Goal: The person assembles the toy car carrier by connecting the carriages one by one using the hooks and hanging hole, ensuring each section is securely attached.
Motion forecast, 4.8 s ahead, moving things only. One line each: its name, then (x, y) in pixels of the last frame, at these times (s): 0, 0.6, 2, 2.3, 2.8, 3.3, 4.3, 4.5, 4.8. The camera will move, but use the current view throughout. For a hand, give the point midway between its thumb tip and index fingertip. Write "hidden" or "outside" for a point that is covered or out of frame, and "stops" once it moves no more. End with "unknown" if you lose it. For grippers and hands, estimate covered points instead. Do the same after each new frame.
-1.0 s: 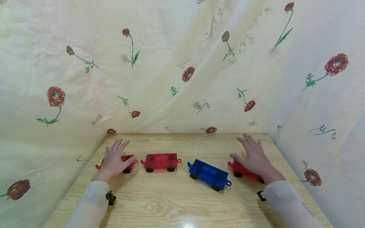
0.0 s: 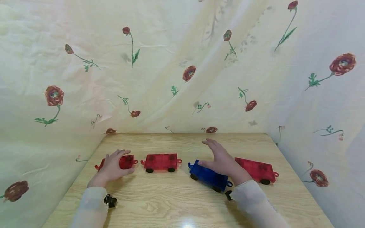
red toy carriage: (117, 164) (117, 164) (118, 167) (118, 166) (121, 164) stops
right hand: (206, 152) (186, 157) (176, 167) stops

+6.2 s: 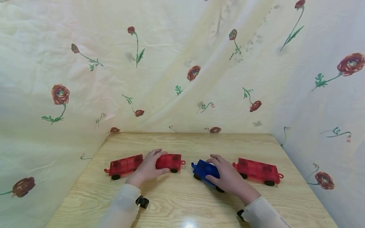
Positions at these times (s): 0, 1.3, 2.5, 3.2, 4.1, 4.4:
red toy carriage: (164, 162) (163, 170) (163, 171) (162, 170) (166, 171) (167, 172)
left hand: (174, 161) (176, 172) (176, 173) (176, 172) (179, 174) (180, 175)
right hand: (211, 169) (220, 179) (220, 179) (219, 180) (217, 183) (217, 183)

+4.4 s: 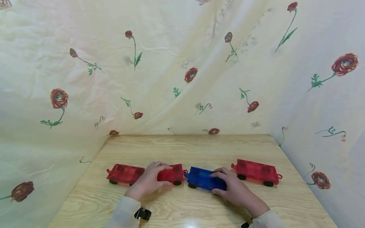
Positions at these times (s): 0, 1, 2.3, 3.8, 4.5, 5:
blue toy carriage: (208, 179) (208, 179) (205, 178) (204, 178) (204, 178) (199, 175)
left hand: (178, 176) (177, 178) (174, 177) (198, 173) (210, 180) (205, 176)
right hand: (216, 184) (215, 183) (218, 182) (242, 166) (250, 170) (248, 171)

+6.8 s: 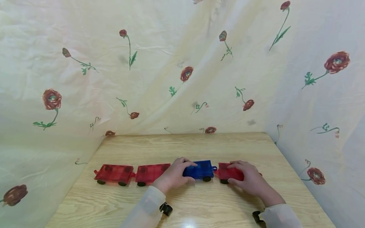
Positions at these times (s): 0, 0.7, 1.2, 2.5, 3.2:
left hand: (202, 172) (203, 173) (202, 173) (202, 175) (181, 173)

